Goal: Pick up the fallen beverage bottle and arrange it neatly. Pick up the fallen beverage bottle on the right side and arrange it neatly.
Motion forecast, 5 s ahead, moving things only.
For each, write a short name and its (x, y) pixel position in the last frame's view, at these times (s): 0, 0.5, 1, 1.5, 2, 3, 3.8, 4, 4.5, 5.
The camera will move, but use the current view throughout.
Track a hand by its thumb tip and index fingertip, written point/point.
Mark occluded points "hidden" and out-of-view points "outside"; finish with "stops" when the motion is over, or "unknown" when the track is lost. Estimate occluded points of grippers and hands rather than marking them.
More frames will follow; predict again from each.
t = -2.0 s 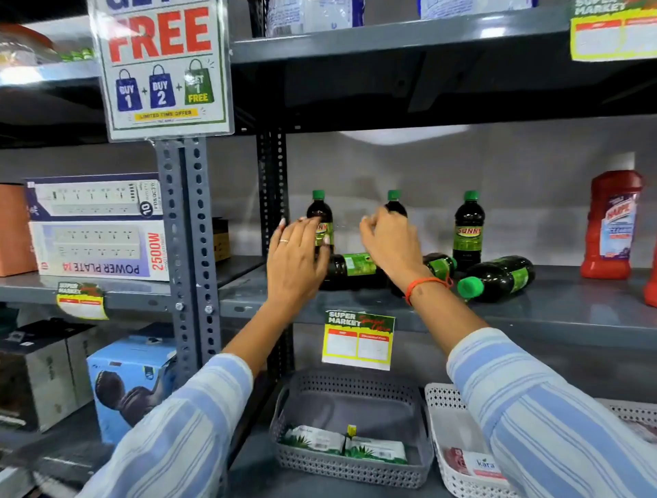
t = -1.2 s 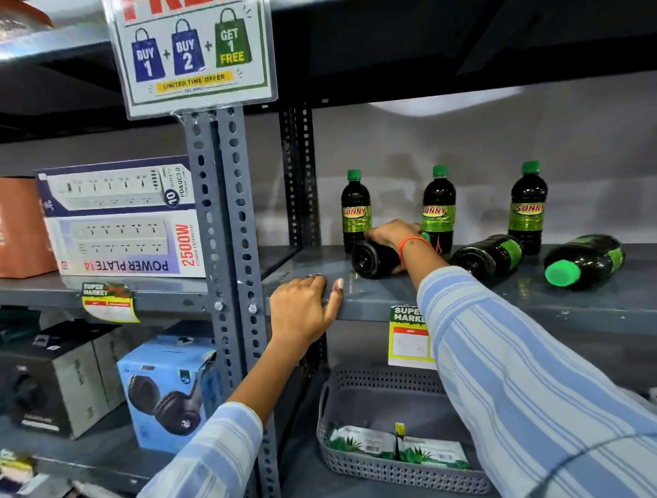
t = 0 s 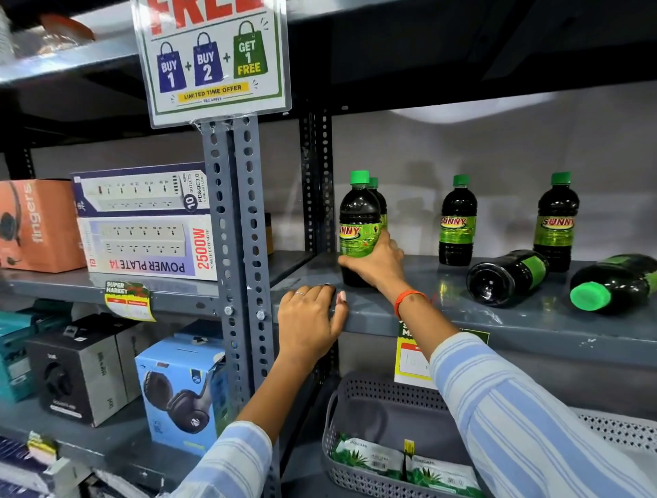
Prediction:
dark Sunny bottle with green cap: (359, 232) (353, 232) (337, 236) stops
dark Sunny bottle with green cap: (508, 277) (508, 277) (508, 277) (508, 277) (481, 260) (460, 234) (449, 235) stops
left hand: (336, 291)/(328, 302) (336, 292)/(329, 301) (345, 289)/(309, 254) (449, 299)/(411, 287) (450, 305)/(411, 316) (450, 304)/(410, 317) (449, 303)/(408, 318) (450, 303)/(410, 318) (517, 299)/(476, 251) (583, 311)/(532, 332)
right hand: (335, 260)/(377, 235) (336, 262)/(356, 245) (327, 277)/(342, 252) (501, 241)/(522, 248) (460, 245)/(515, 228) (437, 267)/(458, 250) (442, 280)/(443, 256) (439, 284)/(442, 260) (616, 247)/(594, 229) (608, 303)/(592, 254)

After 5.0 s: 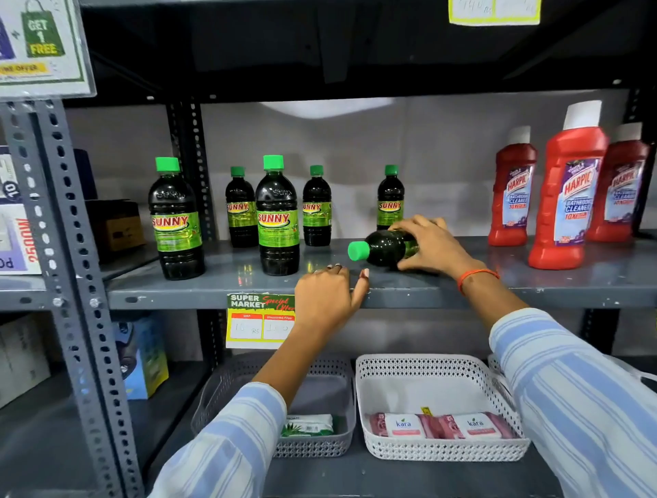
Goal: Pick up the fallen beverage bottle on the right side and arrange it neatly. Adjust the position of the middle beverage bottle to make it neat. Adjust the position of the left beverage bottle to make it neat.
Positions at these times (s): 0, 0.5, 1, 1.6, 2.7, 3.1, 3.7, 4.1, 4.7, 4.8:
dark Sunny bottle with green cap: (277, 220) (277, 220) (277, 220) (277, 220) (277, 220) (277, 220) (278, 221) (297, 220) (302, 221) (303, 220)
dark Sunny bottle with green cap: (396, 249) (401, 217) (395, 217) (392, 219) (409, 218) stops
left hand: (363, 272)/(339, 293) (363, 271)/(341, 293) (361, 271)/(341, 292) (365, 270)/(341, 291) (414, 269)/(402, 257) (401, 258)/(388, 235) (279, 244)/(279, 238) (301, 246)/(300, 238) stops
right hand: (397, 266)/(393, 230) (392, 218)/(400, 217) (378, 249)/(395, 227) (382, 259)/(385, 234) (408, 261)/(402, 241) (404, 248)/(428, 221) (278, 265)/(278, 247) (291, 261)/(293, 244) (293, 260)/(302, 243) (294, 259)/(307, 242)

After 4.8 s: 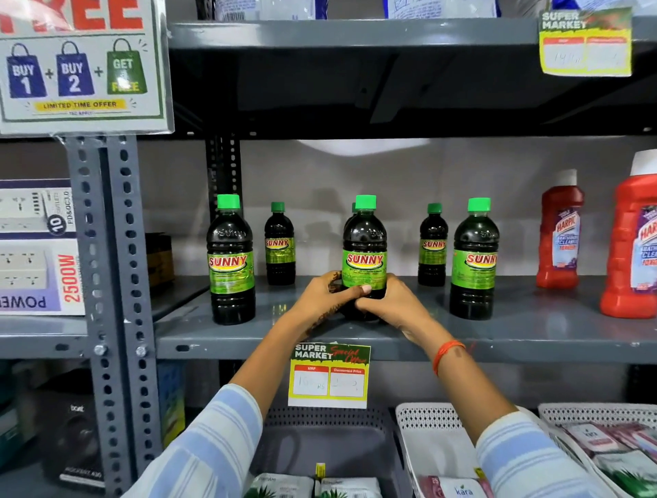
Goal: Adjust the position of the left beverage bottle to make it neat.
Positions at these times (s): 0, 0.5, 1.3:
left hand: (367, 289)/(358, 278) (261, 268)/(197, 238) (235, 286)/(219, 304)
right hand: (355, 303)/(364, 283) (334, 269)/(349, 236) (246, 309)/(263, 279)

